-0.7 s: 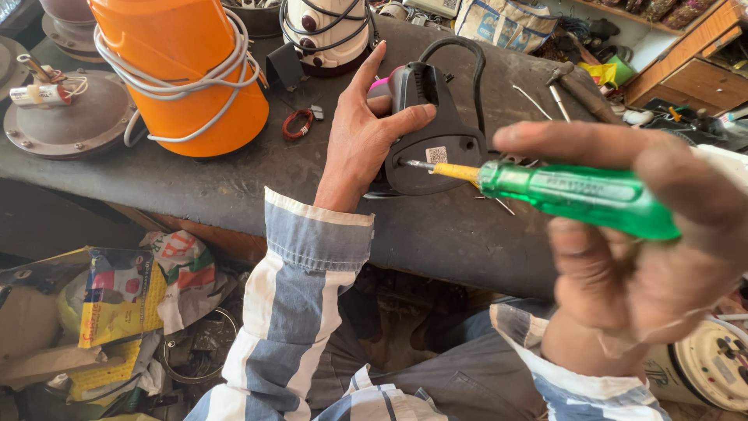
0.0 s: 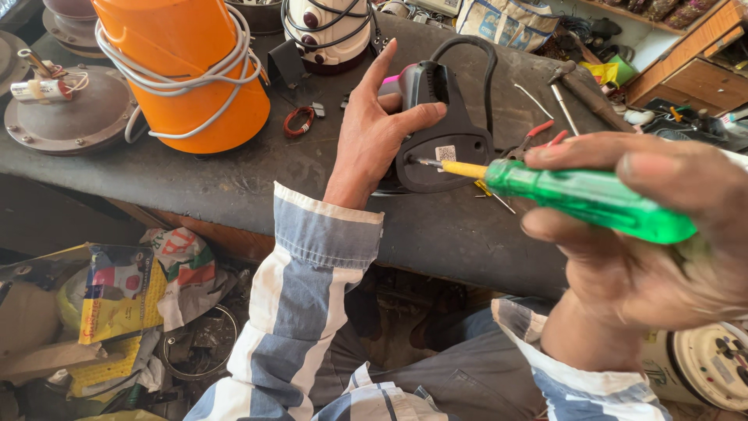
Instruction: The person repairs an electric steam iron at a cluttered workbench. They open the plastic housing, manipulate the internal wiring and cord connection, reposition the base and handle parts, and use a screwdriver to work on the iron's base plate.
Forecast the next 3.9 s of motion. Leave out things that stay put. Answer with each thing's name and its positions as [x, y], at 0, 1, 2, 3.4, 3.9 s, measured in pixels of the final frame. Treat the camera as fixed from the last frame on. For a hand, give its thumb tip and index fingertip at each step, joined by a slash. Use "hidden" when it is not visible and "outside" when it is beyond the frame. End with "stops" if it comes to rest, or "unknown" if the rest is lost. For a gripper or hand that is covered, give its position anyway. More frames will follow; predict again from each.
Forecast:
black and grey steam iron with pink trim: [432, 124] [436, 127] [434, 139] [482, 198] [468, 184]
green-handled screwdriver with yellow sleeve: [555, 192] [560, 204] [628, 202] [596, 222] [596, 222]
left hand: [437, 117]/[389, 42] [442, 121]/[391, 44] [439, 132]/[400, 52] [491, 232]/[470, 146] [495, 221]/[462, 159]
right hand: [537, 216]/[633, 153] [551, 223]/[629, 159] [658, 210]/[708, 213] [507, 196]/[513, 191] [513, 194]/[521, 189]

